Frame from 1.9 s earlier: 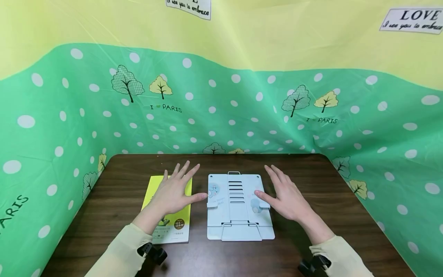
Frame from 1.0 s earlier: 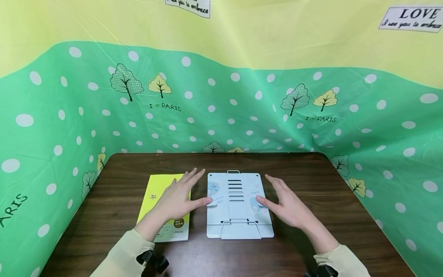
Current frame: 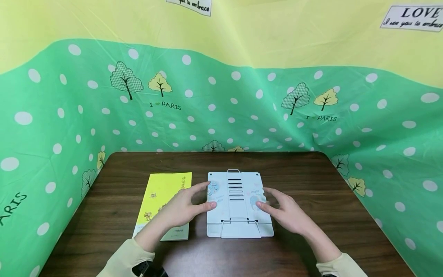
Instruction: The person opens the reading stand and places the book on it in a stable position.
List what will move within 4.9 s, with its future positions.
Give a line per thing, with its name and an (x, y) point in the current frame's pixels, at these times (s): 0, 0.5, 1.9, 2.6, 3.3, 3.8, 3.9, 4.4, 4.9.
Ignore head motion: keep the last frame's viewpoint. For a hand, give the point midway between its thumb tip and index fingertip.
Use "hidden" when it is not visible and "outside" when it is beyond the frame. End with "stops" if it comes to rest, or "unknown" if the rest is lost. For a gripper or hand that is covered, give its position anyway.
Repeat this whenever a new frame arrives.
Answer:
left hand: (219, 193) (220, 202) (230, 224) (230, 228) stops
right hand: (267, 196) (265, 207) (262, 221) (262, 223) (264, 223) (264, 227) stops

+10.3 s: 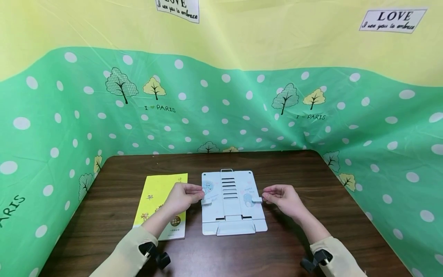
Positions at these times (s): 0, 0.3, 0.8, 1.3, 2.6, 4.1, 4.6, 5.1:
left hand: (209, 193) (208, 189) (207, 185) (207, 184) (209, 183) (209, 180) stops
right hand: (271, 194) (270, 191) (268, 186) (265, 184) (262, 184) (268, 180) (270, 182) (273, 183)

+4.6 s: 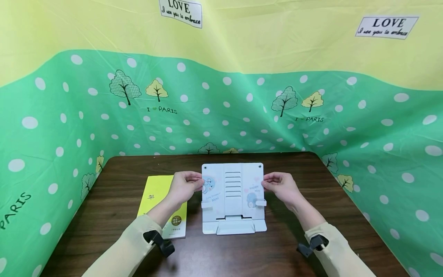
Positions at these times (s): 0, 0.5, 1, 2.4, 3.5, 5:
left hand: (210, 180) (211, 178) (211, 177) (214, 167) (244, 170) (248, 171)

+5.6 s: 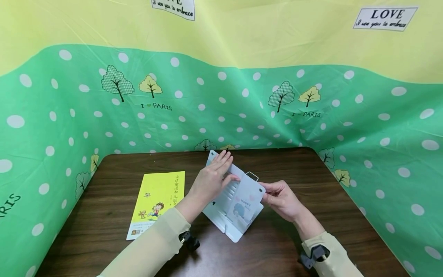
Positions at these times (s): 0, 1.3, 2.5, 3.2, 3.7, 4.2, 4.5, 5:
light blue folding book stand: (230, 198) (226, 199) (224, 199) (223, 199) (220, 198) (217, 197) stops
left hand: (242, 168) (240, 171) (238, 173) (239, 178) (239, 177) (239, 178) (234, 189) (233, 186)
right hand: (265, 192) (250, 200) (243, 201) (242, 199) (237, 199) (231, 198) stops

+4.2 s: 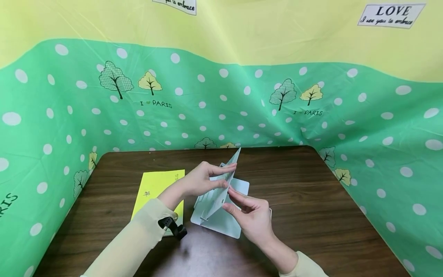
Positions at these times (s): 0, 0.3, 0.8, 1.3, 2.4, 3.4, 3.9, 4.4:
light blue folding book stand: (219, 197) (218, 196) (217, 194) (216, 191) (213, 184) stops
left hand: (241, 177) (236, 189) (235, 185) (230, 180) (218, 167) (216, 165) stops
right hand: (233, 198) (232, 196) (232, 196) (243, 201) (253, 207) (256, 216) stops

